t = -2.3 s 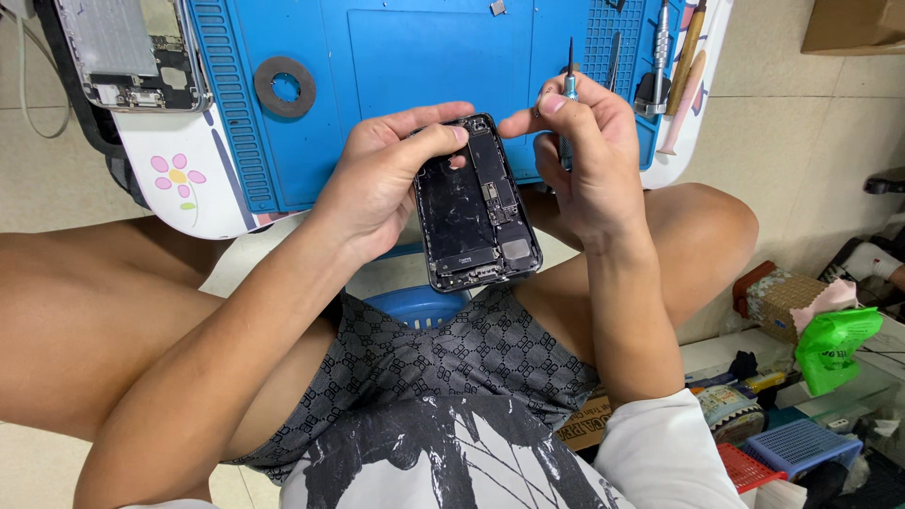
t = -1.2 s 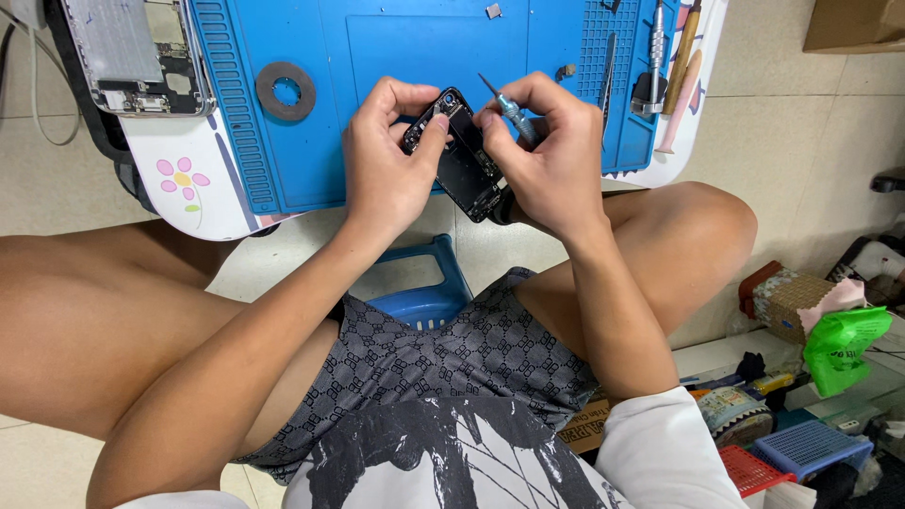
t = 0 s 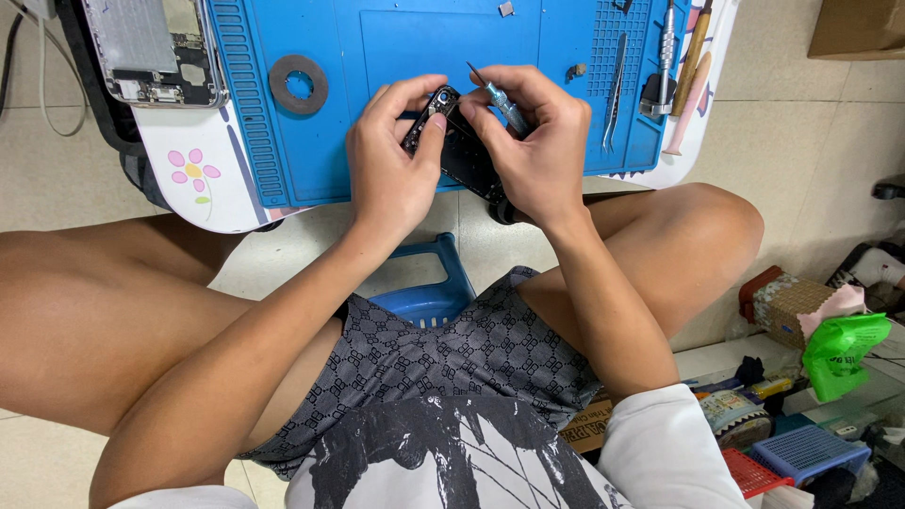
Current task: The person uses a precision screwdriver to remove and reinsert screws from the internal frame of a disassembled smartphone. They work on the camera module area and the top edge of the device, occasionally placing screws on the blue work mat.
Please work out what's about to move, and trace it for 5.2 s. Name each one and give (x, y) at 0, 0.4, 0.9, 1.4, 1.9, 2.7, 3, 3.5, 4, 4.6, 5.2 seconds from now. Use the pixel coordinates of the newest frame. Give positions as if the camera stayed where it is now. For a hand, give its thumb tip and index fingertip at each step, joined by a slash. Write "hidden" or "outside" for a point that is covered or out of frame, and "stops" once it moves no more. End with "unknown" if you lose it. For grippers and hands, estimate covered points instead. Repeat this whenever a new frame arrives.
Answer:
blue precision screwdriver: (505, 105) (519, 101) (511, 97) (504, 92) (491, 91) (491, 86) (491, 86) (485, 86) (477, 87) (474, 91) (469, 96)
left hand: (435, 118)/(448, 80) (436, 106)/(434, 92) (441, 91)/(436, 92) (434, 95)/(435, 86) (434, 96)/(433, 86) (438, 91)/(439, 91) (435, 94)/(438, 90) (436, 91)/(436, 88) (429, 98)/(430, 84) (415, 93)/(410, 104) (422, 90)/(406, 97)
right hand: (467, 100)/(473, 79) (472, 97)/(486, 86) (476, 87)/(478, 83) (464, 86)/(465, 94) (448, 91)/(453, 100) (452, 86)/(452, 96) (451, 90)/(451, 95) (447, 90)/(449, 96) (450, 92)/(446, 100) (448, 94)/(453, 104) (446, 98)/(450, 107)

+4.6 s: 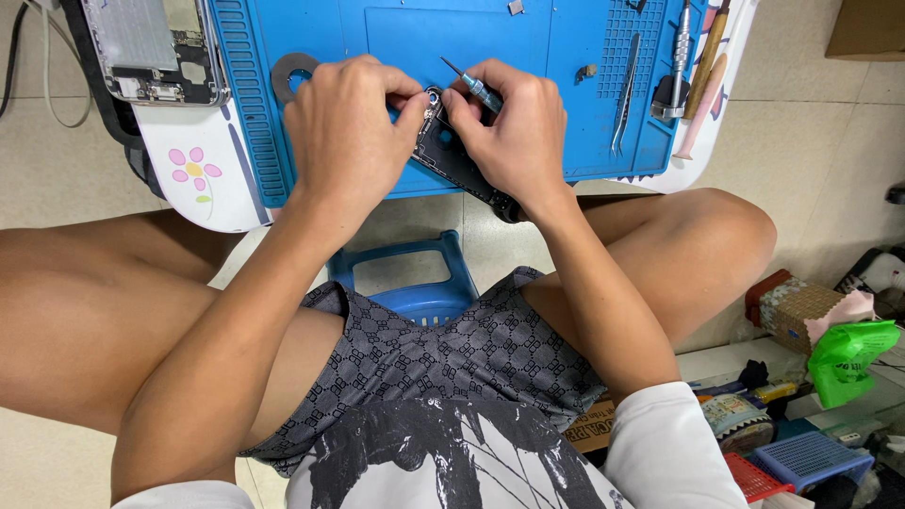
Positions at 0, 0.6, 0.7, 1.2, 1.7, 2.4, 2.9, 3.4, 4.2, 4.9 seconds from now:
black opened smartphone frame: (452, 148) (455, 157) (454, 159) (454, 162) (454, 163) (469, 173) (470, 190) (436, 172) (418, 167) (420, 149)
blue precision screwdriver: (481, 92) (475, 97) (474, 97) (471, 96) (468, 97) (515, 84) (514, 94) (510, 96) (507, 111) (504, 115)
left hand: (420, 93)/(415, 104) (428, 89)/(411, 96) (426, 90)/(412, 99) (420, 86)/(411, 94) (431, 89)/(419, 96) (463, 119)/(468, 79) (462, 131)/(475, 96) (455, 113)/(464, 105) (449, 100)/(424, 138) (454, 114)/(445, 129)
right hand: (453, 94)/(458, 105) (452, 98)/(456, 108) (451, 99)/(453, 106) (446, 98)/(455, 105) (448, 95)/(458, 91) (485, 88)/(488, 108) (483, 103)/(492, 123) (476, 99)/(480, 113) (465, 112)/(464, 124) (472, 108)/(469, 123)

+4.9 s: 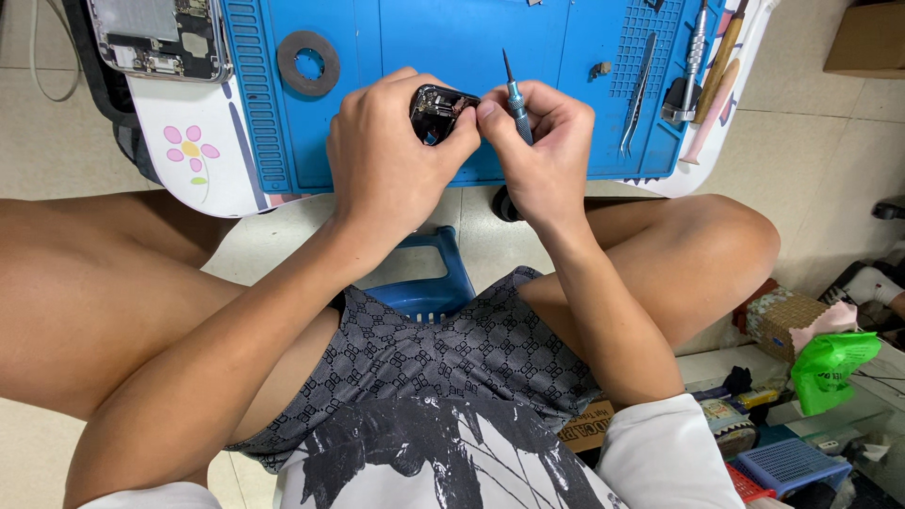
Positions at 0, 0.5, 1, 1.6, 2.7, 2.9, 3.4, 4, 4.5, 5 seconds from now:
black opened smartphone frame: (431, 141) (436, 138) (450, 124) (446, 127) (461, 112) stops
blue precision screwdriver: (519, 110) (589, 64) (614, 25) (608, 20) (571, 113) (562, 116) (575, 121) (596, 153) stops
left hand: (468, 107)/(457, 121) (466, 81)/(443, 57) (475, 69)/(456, 57) (472, 67)/(440, 50) (529, 81)/(543, 56) (540, 110)/(541, 82) (530, 95)/(529, 99) (541, 127)/(534, 128) stops
right hand: (486, 101)/(483, 117) (583, 54)/(582, 50) (610, 6)/outside outside (580, 97)/(553, 101) (568, 105)/(544, 107) (568, 110)/(566, 95) (581, 144)/(593, 143) (578, 146)/(590, 143) (579, 148)/(585, 139)

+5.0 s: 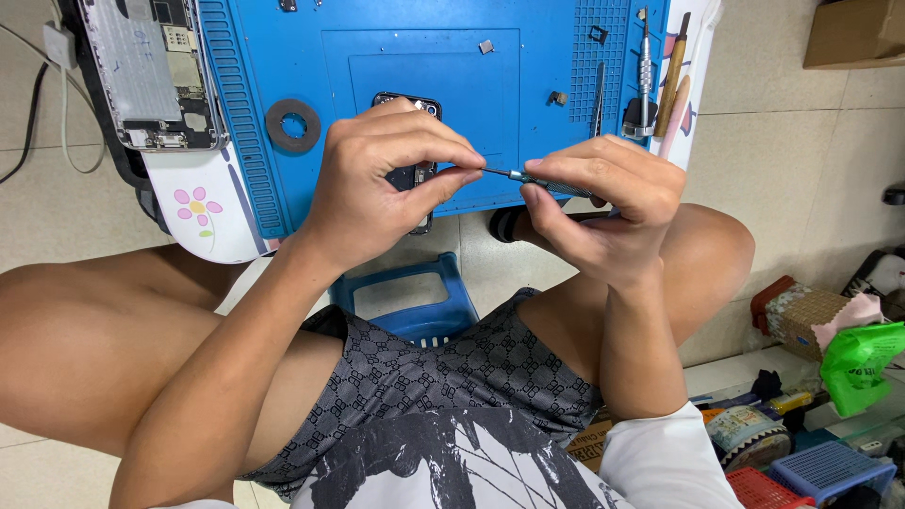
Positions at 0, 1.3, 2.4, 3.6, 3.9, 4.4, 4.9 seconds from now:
blue precision screwdriver: (539, 182) (526, 214) (526, 215) (526, 215) (526, 213) (530, 207) (542, 185)
left hand: (489, 168)/(483, 167) (478, 195)/(467, 195) (474, 194)/(465, 199) (474, 194)/(465, 199) (474, 195)/(465, 199) (474, 191)/(466, 173) (438, 152)/(412, 85)
right hand: (526, 176)/(531, 169) (511, 208)/(515, 205) (501, 213)/(520, 206) (503, 213)/(519, 207) (502, 212)/(518, 204) (510, 204)/(523, 200) (527, 182)/(538, 170)

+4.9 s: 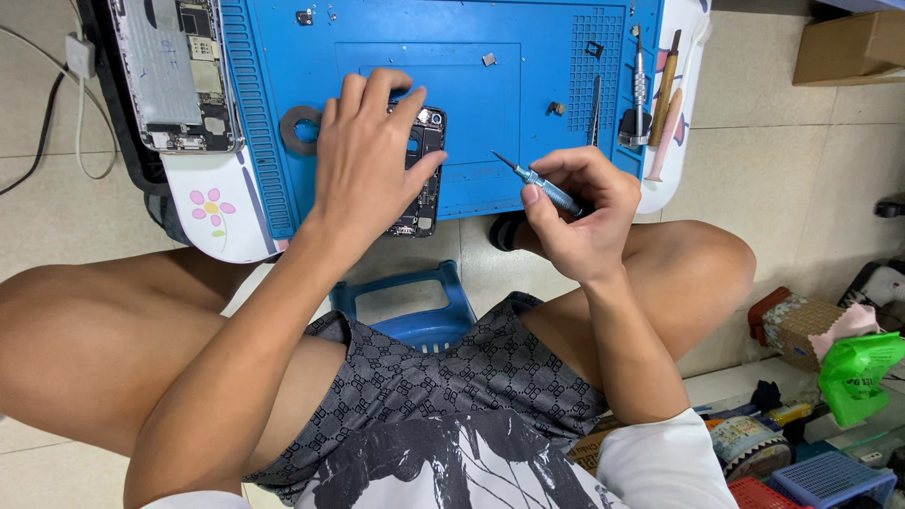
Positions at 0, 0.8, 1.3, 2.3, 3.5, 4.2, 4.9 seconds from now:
black opened smartphone frame: (416, 168) (420, 182) (450, 191) (485, 196) (483, 196) stops
blue precision screwdriver: (543, 185) (522, 159) (540, 153) (510, 170) (498, 173) (498, 172) (508, 184)
left hand: (443, 156)/(420, 92) (446, 154)/(428, 106) (450, 149)/(439, 104) (477, 174)/(443, 135) (487, 187)/(445, 135) (485, 187)/(440, 139) (481, 182)/(446, 140)
right hand: (528, 183)/(539, 172) (510, 154)/(512, 147) (542, 156)/(541, 139) (523, 169)/(525, 157) (509, 174)/(510, 162) (509, 175)/(510, 161) (511, 187)/(533, 184)

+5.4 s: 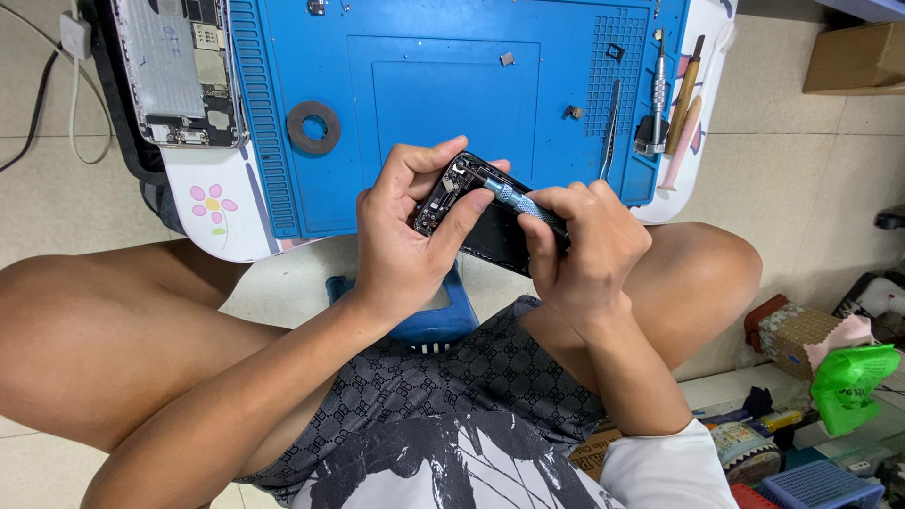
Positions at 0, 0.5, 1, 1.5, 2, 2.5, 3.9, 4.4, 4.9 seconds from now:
black opened smartphone frame: (495, 221) (492, 219) (489, 218) (478, 188) (467, 177) stops
blue precision screwdriver: (519, 202) (517, 197) (518, 200) (548, 174) (552, 155) (542, 156) (551, 152) (541, 174) (548, 182)
left hand: (490, 194)/(466, 151) (486, 188)/(463, 152) (486, 187)/(462, 150) (460, 151)/(448, 116) (450, 144)/(428, 116) (439, 140)/(434, 139) (451, 119)/(457, 113) (486, 156)/(492, 134) (490, 160)/(500, 158)
right hand: (532, 211)/(539, 200) (533, 209)/(540, 200) (532, 212)/(540, 203) (564, 178)/(559, 173) (564, 159)/(560, 158) (555, 160)/(554, 159) (560, 157)/(559, 162) (545, 181)/(555, 176) (553, 189)/(564, 181)

